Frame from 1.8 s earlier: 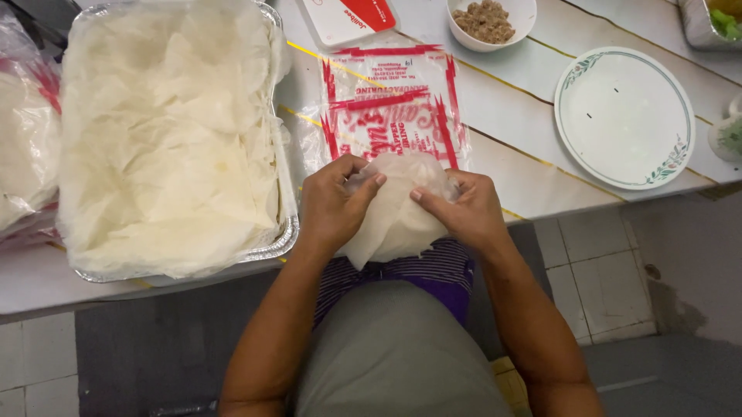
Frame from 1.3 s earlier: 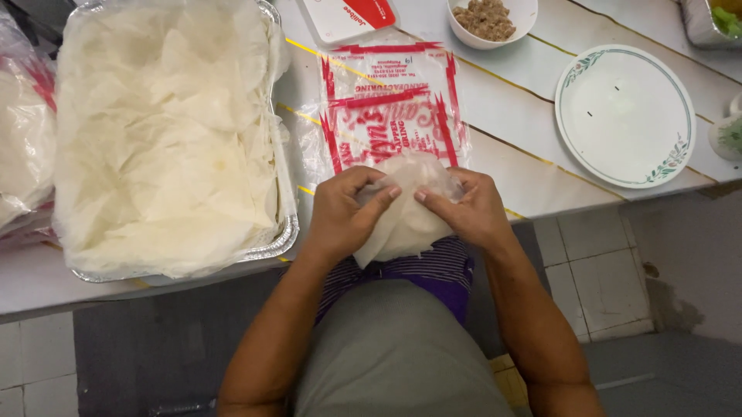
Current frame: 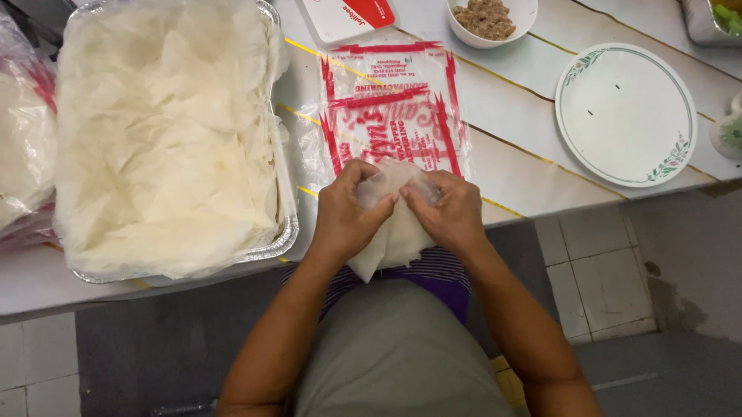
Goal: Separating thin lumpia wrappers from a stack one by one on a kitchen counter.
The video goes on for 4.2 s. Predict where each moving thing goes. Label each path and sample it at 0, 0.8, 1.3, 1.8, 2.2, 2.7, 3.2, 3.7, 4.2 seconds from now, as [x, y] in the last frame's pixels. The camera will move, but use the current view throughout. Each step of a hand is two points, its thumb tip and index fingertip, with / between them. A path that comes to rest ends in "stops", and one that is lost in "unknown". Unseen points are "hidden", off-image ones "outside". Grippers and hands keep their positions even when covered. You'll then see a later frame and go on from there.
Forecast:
small stack of lumpia wrappers: [393, 220] [389, 214] [393, 209] [398, 213] [402, 219] [410, 203] [405, 203] [404, 204] [401, 215]
left hand: [393, 198]/[377, 177] [376, 192]/[360, 173] [397, 168]/[388, 142] [405, 170]/[410, 148] [411, 186]/[413, 167] [395, 168]/[387, 155] [388, 167]/[377, 155] [394, 163]/[384, 153] [433, 179]/[446, 153]
right hand: [404, 186]/[412, 185] [405, 184]/[412, 186] [409, 184]/[419, 189] [418, 194]/[428, 182] [404, 196]/[419, 193] [422, 209]/[431, 203] [415, 196]/[428, 205] [412, 195]/[424, 202] [418, 204]/[472, 126]

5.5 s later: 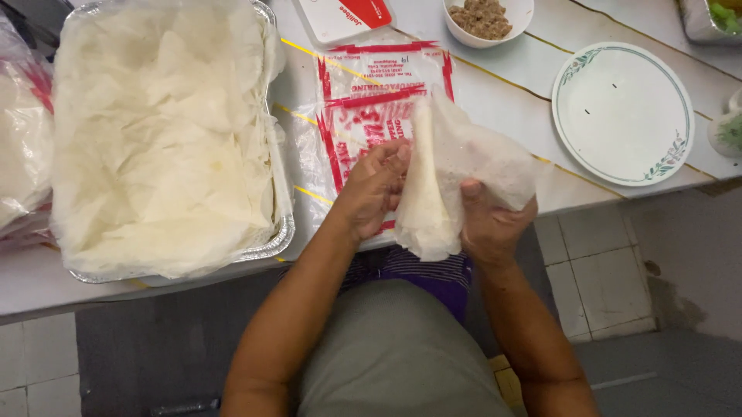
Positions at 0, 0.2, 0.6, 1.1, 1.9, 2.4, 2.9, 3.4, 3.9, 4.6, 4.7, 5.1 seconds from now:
small stack of lumpia wrappers: [424, 185] [421, 187] [417, 175] [406, 165] [407, 178] [398, 161] [397, 168] [393, 170] [403, 191] [410, 188] [408, 185] [399, 185]
single thin translucent lumpia wrapper: [485, 156] [499, 159] [482, 143] [472, 138] [449, 174] [463, 165] [469, 170] [466, 174] [446, 187] [440, 186] [443, 184] [448, 184]
left hand: [407, 148]/[406, 145] [395, 146]/[410, 147] [399, 150]/[394, 141] [387, 133]/[350, 113] [422, 155]/[422, 94] [377, 145]/[393, 101] [370, 157]/[374, 118] [360, 164]/[355, 126] [386, 157]/[349, 129] [383, 148]/[384, 140] [379, 148]/[381, 142] [370, 149]/[369, 143]
right hand: [460, 176]/[486, 152] [475, 176]/[509, 144] [461, 166]/[494, 140] [443, 154]/[468, 142] [502, 165]/[463, 150] [466, 155]/[469, 155] [480, 156]/[480, 158] [486, 159]/[485, 157] [453, 178]/[459, 177] [450, 169]/[467, 180] [463, 163]/[476, 181] [471, 169]/[479, 177]

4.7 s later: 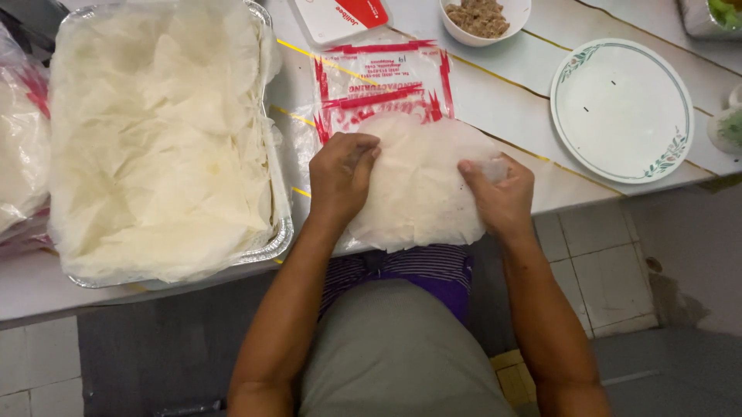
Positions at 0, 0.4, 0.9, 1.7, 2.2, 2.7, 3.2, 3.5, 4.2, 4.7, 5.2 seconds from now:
small stack of lumpia wrappers: [406, 185] [396, 185] [390, 185] [414, 182] [383, 187] [383, 187] [384, 182] stops
single thin translucent lumpia wrapper: [441, 183] [446, 183] [449, 184] [456, 179] [453, 206] [455, 205] [464, 194] [469, 194] [476, 195] [478, 197] [481, 199]
left hand: [376, 148]/[377, 142] [366, 150]/[365, 144] [358, 152]/[357, 146] [413, 163]/[423, 160] [376, 154]/[373, 145] [361, 146]/[358, 137] [348, 144]/[343, 137] [345, 143]/[340, 135] [336, 144]/[332, 136] stops
right hand: [461, 162]/[474, 180] [469, 168]/[477, 176] [471, 166]/[476, 176] [448, 192]/[460, 177] [452, 201]/[462, 196] [453, 201]/[462, 199] [465, 194]/[476, 193] [474, 192]/[485, 194] [487, 197]/[497, 198] [495, 192]/[505, 195] [493, 190]/[501, 190]

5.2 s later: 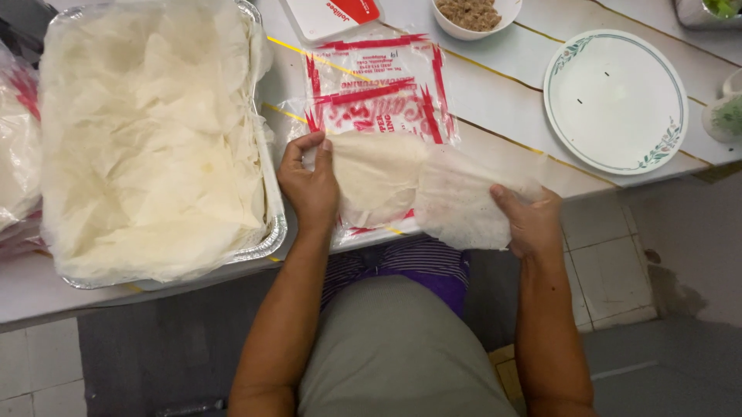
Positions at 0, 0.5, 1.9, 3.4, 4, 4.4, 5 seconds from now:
small stack of lumpia wrappers: [376, 177] [379, 179] [462, 196] [381, 150] [367, 156] [367, 164] [373, 165]
single thin translucent lumpia wrapper: [475, 195] [489, 199] [344, 58] hidden hidden hidden hidden
left hand: [326, 142]/[322, 134] [327, 144]/[325, 137] [430, 155]/[438, 140] [344, 164]/[315, 130] [332, 181]/[299, 140] [341, 182]/[299, 137] [339, 182]/[322, 129]
right hand: [487, 185]/[495, 185] [506, 175]/[513, 178] [332, 75]/[290, 5] [364, 200]/[374, 169] [365, 184]/[363, 175] [392, 162]/[396, 148] [384, 155]/[392, 131]

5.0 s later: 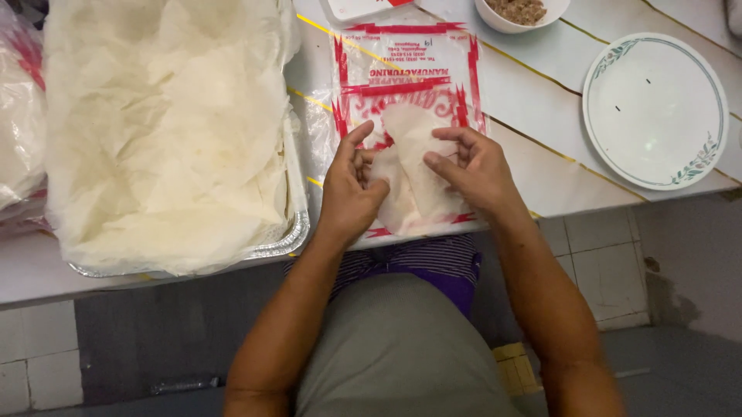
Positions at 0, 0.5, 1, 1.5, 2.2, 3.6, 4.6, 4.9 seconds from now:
small stack of lumpia wrappers: [414, 168] [430, 181] [414, 169] [420, 180] [397, 182] [410, 200] [437, 189] [439, 183]
left hand: [377, 184]/[364, 126] [407, 165]/[398, 152] [373, 158]/[368, 160] [361, 185]/[372, 171] [357, 181]/[363, 166] [398, 185]/[386, 172] [411, 168]/[406, 179] [419, 170]/[407, 165]
right hand: [428, 160]/[436, 134] [403, 201]/[399, 191] [377, 228]/[377, 228] [359, 253]/[359, 227] [375, 263]/[381, 260] [432, 202]/[437, 201] [466, 172]/[480, 180] [451, 182]/[461, 180]

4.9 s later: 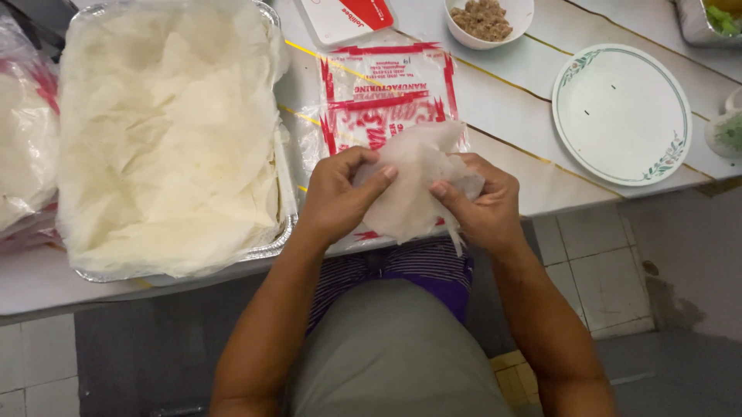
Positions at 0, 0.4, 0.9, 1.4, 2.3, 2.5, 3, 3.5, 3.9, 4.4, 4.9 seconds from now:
small stack of lumpia wrappers: [415, 182] [402, 191] [386, 195] [399, 199] [405, 189] [400, 191] [391, 188] [390, 187] [390, 184] [397, 187] [390, 186]
left hand: [395, 170]/[386, 167] [391, 164]/[391, 168] [363, 162]/[365, 175] [372, 153]/[370, 171] [395, 158]/[392, 172] [376, 154]/[376, 172] [362, 150]/[365, 168] [354, 148]/[358, 167] [349, 146]/[353, 165] [371, 151]/[371, 168] [363, 150]/[368, 166]
right hand: [426, 180]/[436, 179] [399, 229]/[398, 229] [403, 220]/[407, 219] [440, 185]/[443, 192] [421, 169]/[419, 175] [426, 168]/[420, 180] [431, 163]/[425, 178] [438, 164]/[435, 179] [445, 163]/[441, 177] [434, 181]/[439, 186] [413, 161]/[418, 172]

